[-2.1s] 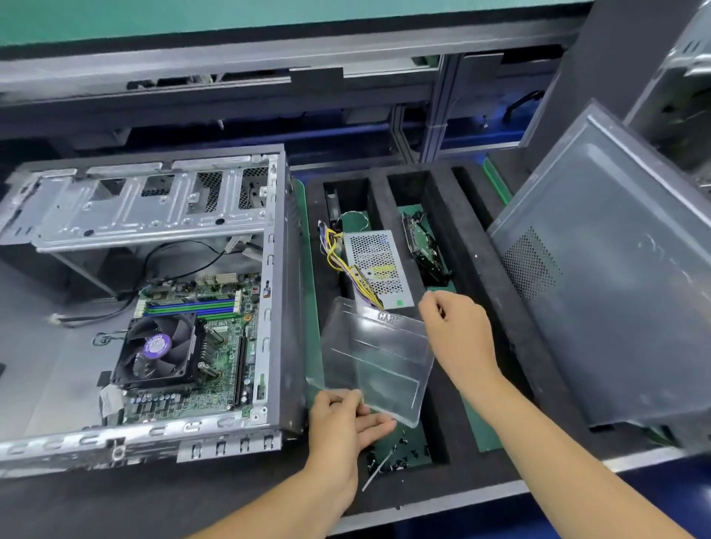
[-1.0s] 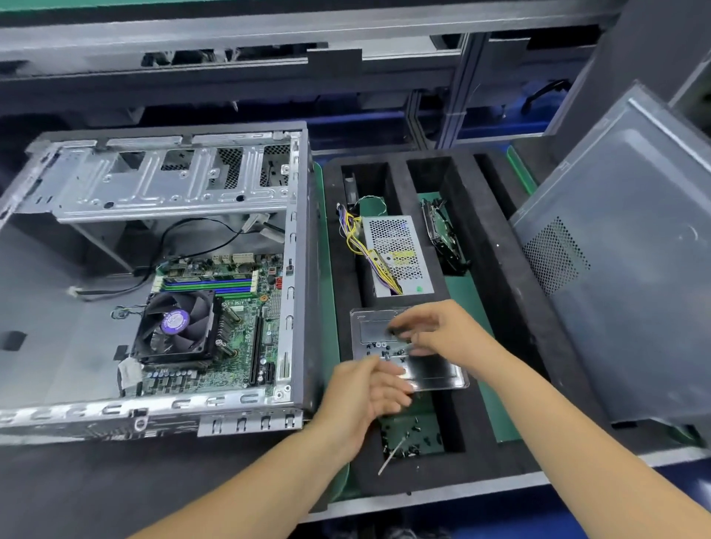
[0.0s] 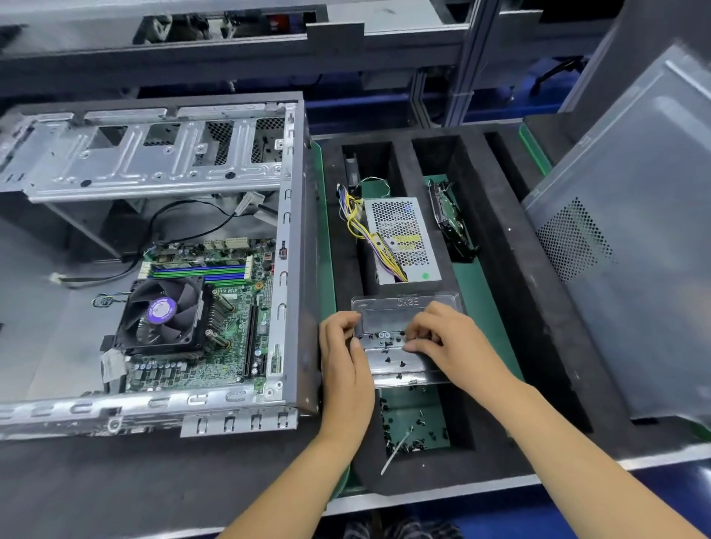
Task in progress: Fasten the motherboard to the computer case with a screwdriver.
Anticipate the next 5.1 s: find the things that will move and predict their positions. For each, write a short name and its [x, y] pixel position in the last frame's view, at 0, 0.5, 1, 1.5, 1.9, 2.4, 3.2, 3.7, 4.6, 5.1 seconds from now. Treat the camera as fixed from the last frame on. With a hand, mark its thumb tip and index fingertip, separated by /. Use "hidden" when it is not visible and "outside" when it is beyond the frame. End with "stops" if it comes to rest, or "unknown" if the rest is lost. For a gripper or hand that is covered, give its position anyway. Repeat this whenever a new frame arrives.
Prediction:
left hand: [355, 340]/[363, 317] [361, 357]/[363, 318] [362, 354]/[365, 320] [355, 307]/[391, 298] [338, 324]/[361, 314] [344, 320]/[366, 315] [355, 302]/[384, 336] [355, 324]/[383, 364] stops
right hand: [402, 343]/[410, 339] [366, 329]/[365, 321] [381, 318]/[382, 318] [373, 337]/[363, 331] [397, 376]/[392, 367] [410, 336]/[411, 328] [418, 406]/[404, 408] [422, 407]/[399, 407] [394, 440]/[393, 438] [392, 431]/[389, 429]

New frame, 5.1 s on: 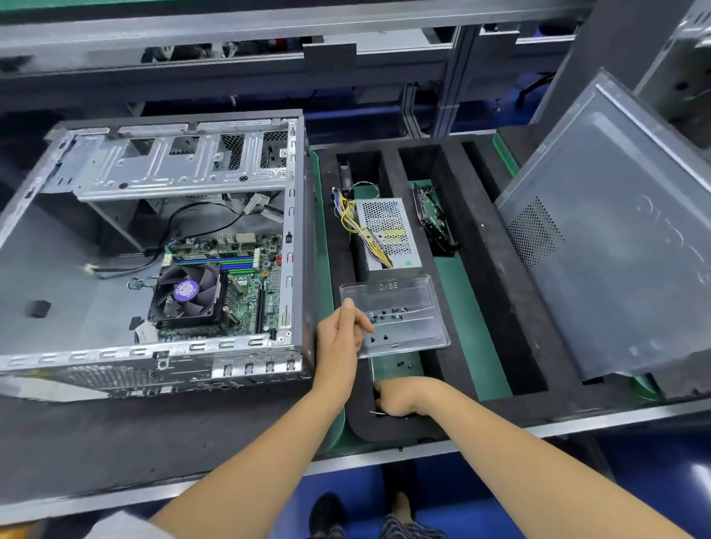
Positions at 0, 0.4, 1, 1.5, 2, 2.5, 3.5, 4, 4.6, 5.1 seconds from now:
handful of small black screws: hidden hidden [389, 377] [383, 344] [377, 305] stops
left hand: [347, 299]/[369, 331] [346, 300]/[369, 331] [345, 299]/[368, 330] [344, 297]/[369, 326] [344, 294]/[369, 320] [345, 298]/[370, 326] [336, 295]/[354, 299] [344, 295]/[362, 301] [339, 295]/[353, 297] [343, 280]/[360, 300]
right hand: [382, 398]/[380, 399] [373, 386]/[377, 389] [377, 363]/[376, 370] [401, 340]/[383, 339] [436, 301]/[397, 290] [433, 333]/[389, 312] [381, 299]/[378, 299] [387, 296]/[390, 298] [374, 297]/[375, 295] [386, 294]/[381, 291]

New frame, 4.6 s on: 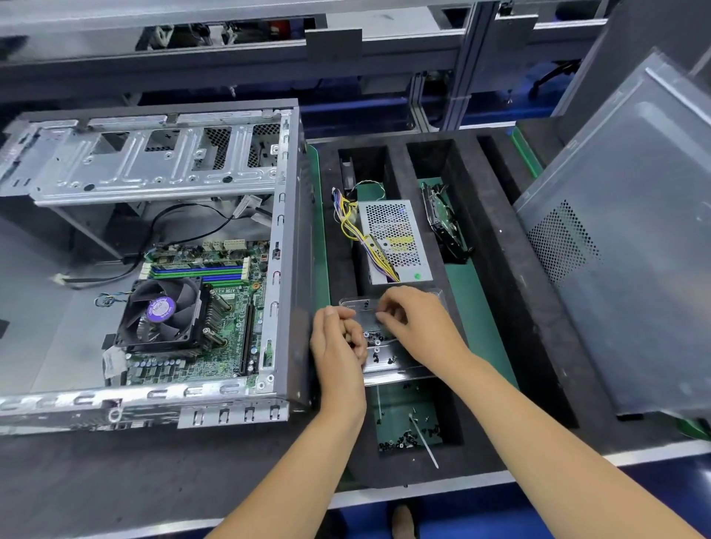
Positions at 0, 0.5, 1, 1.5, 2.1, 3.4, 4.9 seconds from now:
left hand: [337, 314]/[353, 318] [342, 297]/[361, 321] [337, 301]/[360, 317] [354, 301]/[388, 326] [338, 321]/[348, 305] [376, 312]/[401, 331] outside
right hand: [378, 314]/[378, 313] [391, 313]/[386, 309] [379, 334]/[381, 333] [368, 335]/[362, 327] [372, 333]/[368, 327] [377, 307]/[377, 313] outside

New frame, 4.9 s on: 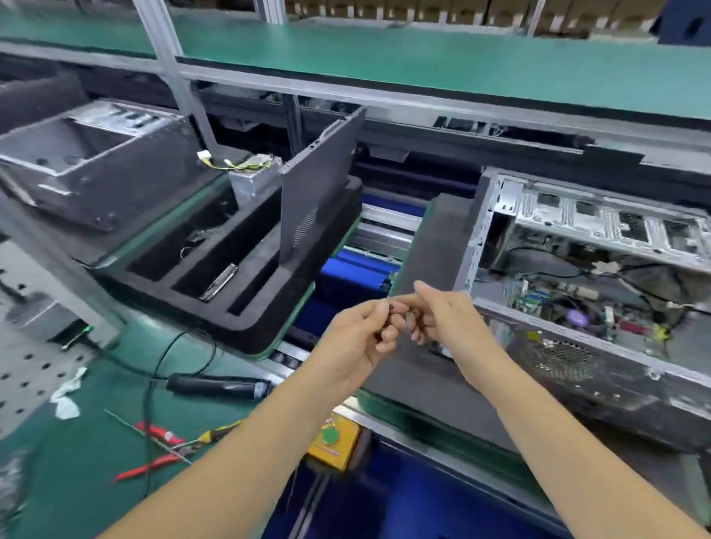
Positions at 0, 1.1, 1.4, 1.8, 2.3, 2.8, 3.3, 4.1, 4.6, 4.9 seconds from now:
yellow and black screwdriver: [211, 436] [231, 414] [242, 406] [258, 395] [589, 256] outside [706, 198] [692, 203] [694, 188] [620, 201]
left hand: [387, 305]/[407, 309] [254, 362]/[264, 359] [256, 361]/[264, 362] [283, 336]/[278, 341] [492, 237]/[497, 233] [545, 239]/[543, 241] [560, 235]/[560, 236] [554, 241]/[548, 244] [537, 229]/[534, 244] [510, 259]/[515, 268]
right hand: [414, 281]/[385, 305] [246, 419]/[247, 420] [258, 417]/[252, 427] [268, 397]/[275, 401] [605, 255]/[582, 272] [669, 236]/[673, 256] [662, 238]/[652, 252] [643, 248]/[636, 248] [655, 231]/[655, 234] [573, 231]/[586, 237]

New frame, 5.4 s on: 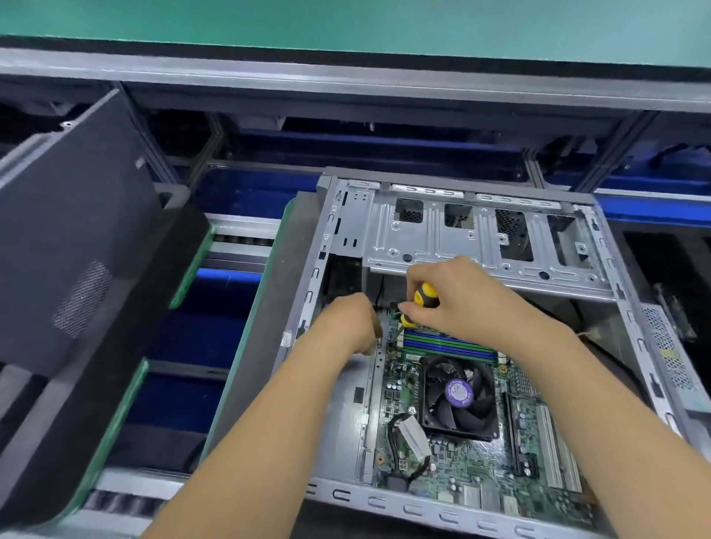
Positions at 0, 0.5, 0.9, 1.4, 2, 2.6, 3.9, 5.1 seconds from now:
yellow and black screwdriver: [413, 313] [411, 317] [411, 317] [414, 307] hidden hidden [394, 312] hidden
left hand: [367, 343]/[370, 329] [371, 344]/[381, 329] [374, 342]/[382, 327] [415, 334]/[411, 326] [411, 338]/[422, 334] [402, 336]/[397, 334] [392, 327]/[406, 325] [410, 342]/[415, 346]
right hand: [397, 304]/[414, 302] [394, 309]/[411, 309] [394, 310]/[411, 309] [406, 307]/[412, 286] [398, 295]/[426, 305] [391, 293]/[403, 291] [425, 301]/[396, 279] [414, 300]/[437, 314]

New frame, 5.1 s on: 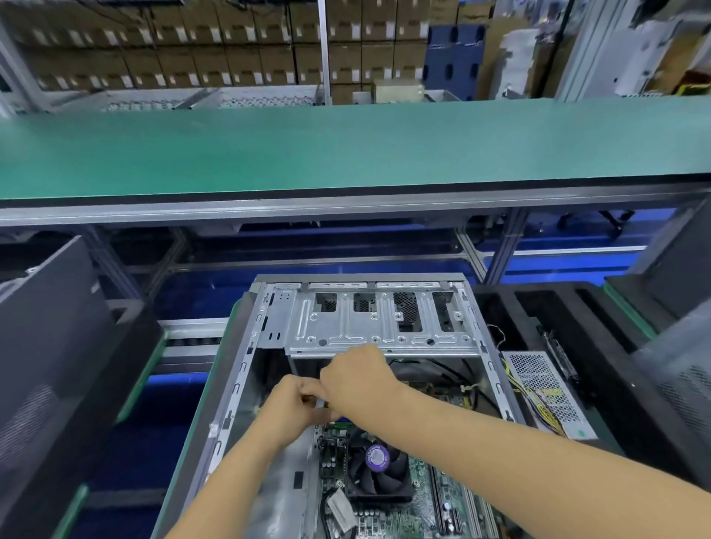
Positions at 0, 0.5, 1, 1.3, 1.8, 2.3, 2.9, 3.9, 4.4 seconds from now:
yellow and black screwdriver: hidden hidden [320, 396] [365, 391] [452, 381] [481, 381] [482, 373] stops
left hand: [333, 417]/[331, 419] [327, 413]/[323, 416] [327, 409]/[301, 402] [318, 408]/[302, 404] [398, 385]/[411, 379] [404, 358]/[413, 377] [415, 369]/[421, 368] [408, 359]/[414, 367] [411, 360]/[414, 363]
right hand: [329, 379]/[345, 388] [325, 379]/[319, 366] [336, 375]/[310, 363] [320, 378]/[313, 367] [457, 386]/[472, 400] [484, 379]/[507, 400] [488, 372]/[499, 389] stops

